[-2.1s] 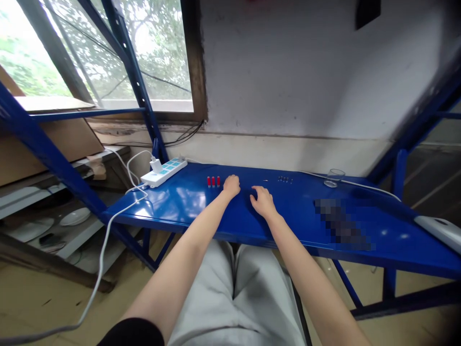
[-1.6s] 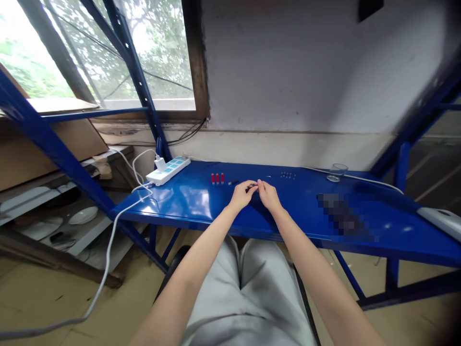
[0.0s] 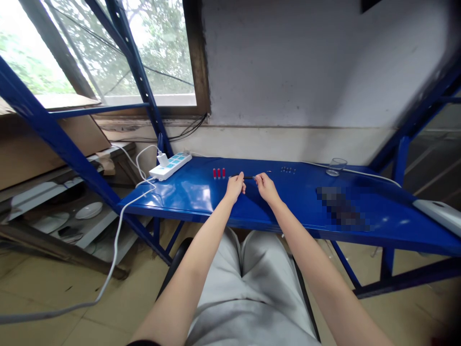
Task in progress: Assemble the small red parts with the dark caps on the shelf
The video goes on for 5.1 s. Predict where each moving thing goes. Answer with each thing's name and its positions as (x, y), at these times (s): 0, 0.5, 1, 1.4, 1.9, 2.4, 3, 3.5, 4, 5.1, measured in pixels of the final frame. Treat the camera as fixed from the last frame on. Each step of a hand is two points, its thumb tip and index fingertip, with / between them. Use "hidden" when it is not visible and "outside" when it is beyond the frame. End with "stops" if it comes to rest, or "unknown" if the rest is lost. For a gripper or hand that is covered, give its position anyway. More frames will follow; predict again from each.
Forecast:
small dark tube: (249, 178) (248, 179) (249, 182) (252, 182) (263, 171) stops
left hand: (243, 172)/(244, 183) (243, 175)/(244, 183) (249, 178)/(248, 184) (246, 178)/(248, 179) (245, 180)/(247, 181) (243, 179)/(245, 182) (235, 180)/(237, 181) (235, 181)/(238, 180) (242, 184)/(245, 174) (240, 178)/(244, 176)
right hand: (257, 176)/(255, 181) (254, 183)/(251, 182) (251, 182)/(251, 184) (250, 185)/(252, 186) (263, 175)/(265, 176) (266, 178)/(266, 176) (265, 177)/(267, 177) (264, 178)/(268, 174) (264, 174)/(262, 173) (259, 180)/(256, 180)

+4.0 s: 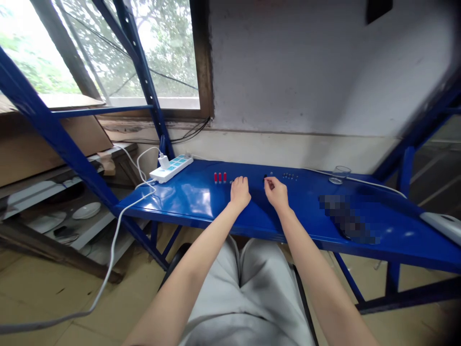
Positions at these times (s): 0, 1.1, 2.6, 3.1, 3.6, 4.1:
left hand: (243, 190)/(246, 179) (241, 183)/(245, 181) (254, 182)/(251, 185) (249, 178)/(248, 188) (250, 178)/(249, 190) (252, 184)/(252, 183)
right hand: (267, 180)/(264, 179) (261, 185)/(258, 185) stops

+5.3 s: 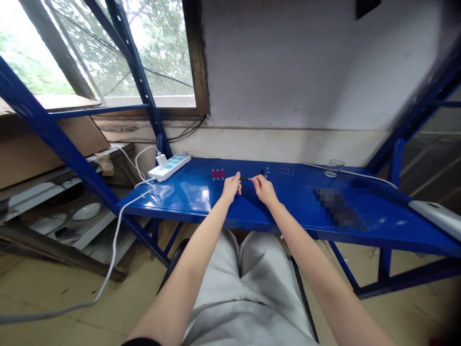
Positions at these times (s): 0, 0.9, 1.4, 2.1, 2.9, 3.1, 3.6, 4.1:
small dark tube: (246, 180) (250, 182) (259, 180) (260, 177) (261, 178) (261, 178) (261, 178) hidden
left hand: (241, 172)/(239, 183) (250, 178)/(245, 182) (244, 178)/(245, 180) (243, 181)/(245, 182) (244, 182)/(246, 184) (244, 183)/(246, 184) (242, 184)/(243, 182) (227, 178)/(220, 166)
right hand: (254, 179)/(252, 182) (250, 185)/(249, 185) (257, 184)/(258, 185) (262, 180)/(263, 181) (267, 182)/(267, 181) (265, 181)/(267, 183) (264, 180)/(267, 181) (261, 177)/(259, 180)

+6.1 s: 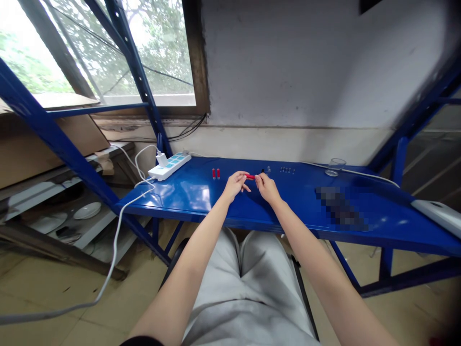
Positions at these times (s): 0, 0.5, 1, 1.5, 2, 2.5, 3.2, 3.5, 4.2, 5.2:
small red tube: (250, 177) (248, 176) (248, 176) (244, 174) (238, 171) (244, 176) (251, 178) (260, 176) stops
small clear cap: hidden hidden hidden (251, 177) (251, 176) (267, 178) (266, 177) (267, 177) (268, 177) hidden
left hand: (247, 175)/(249, 175) (246, 174)/(247, 175) (250, 178)/(249, 175) (246, 174)/(246, 175) (241, 171)/(240, 173) (247, 176)/(244, 179) (255, 181)/(253, 182) (263, 180)/(261, 180) (263, 182)/(260, 183) (218, 168)/(217, 163)
right hand: (256, 176)/(255, 183) (254, 179)/(253, 174) (254, 179)/(252, 178) (253, 180)/(250, 176) (254, 182)/(254, 182) (268, 184)/(268, 184) stops

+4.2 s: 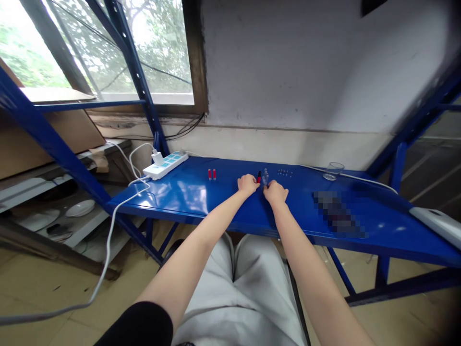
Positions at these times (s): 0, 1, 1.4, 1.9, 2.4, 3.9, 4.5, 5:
small red tube: (214, 173) (214, 173) (214, 173) (214, 173) (227, 167) (243, 179) (242, 178) (232, 172)
small clear cap: (214, 179) (214, 179) (214, 179) (214, 178) (229, 171) (250, 179) (248, 180) (245, 177)
left hand: (260, 184)/(257, 185) (213, 169)/(214, 163) (213, 174)/(215, 170) (215, 173)/(215, 172) (227, 165)/(227, 165) (242, 178)/(243, 176) (245, 181)/(245, 177) (236, 172)/(235, 172)
right hand: (266, 187)/(269, 187) (265, 185)/(266, 185) (264, 185)/(266, 186) (265, 186)/(270, 184) (260, 177)/(263, 183) (251, 180)/(249, 179) stops

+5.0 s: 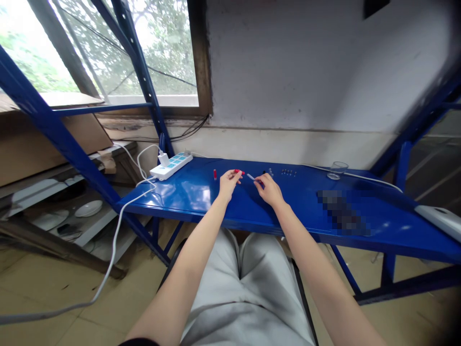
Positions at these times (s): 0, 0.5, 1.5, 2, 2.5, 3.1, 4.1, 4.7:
small red tube: (238, 172) (244, 178) (261, 181) (263, 182) (263, 182) hidden hidden hidden
small red tube: (215, 173) (215, 173) (215, 173) (215, 173) (223, 170) (235, 167) (244, 180) (240, 176)
small clear cap: (251, 177) (269, 181) (270, 181) (270, 182) hidden hidden hidden hidden
small clear cap: (215, 179) (215, 179) (215, 179) (215, 179) (225, 175) (240, 169) (249, 181) (249, 180)
left hand: (242, 172)/(241, 172) (248, 179)/(246, 178) (265, 184)/(262, 184) (260, 183)/(255, 178) (221, 166)/(217, 167) (231, 163)/(236, 168) (241, 175)/(244, 178) (242, 176)/(241, 176)
right hand: (256, 182)/(254, 181) (272, 188)/(272, 188) (271, 185)/(273, 185) (281, 178)/(279, 178) (276, 175)/(273, 174) (257, 181)/(254, 179) (250, 183)/(249, 178) (252, 183)/(250, 183)

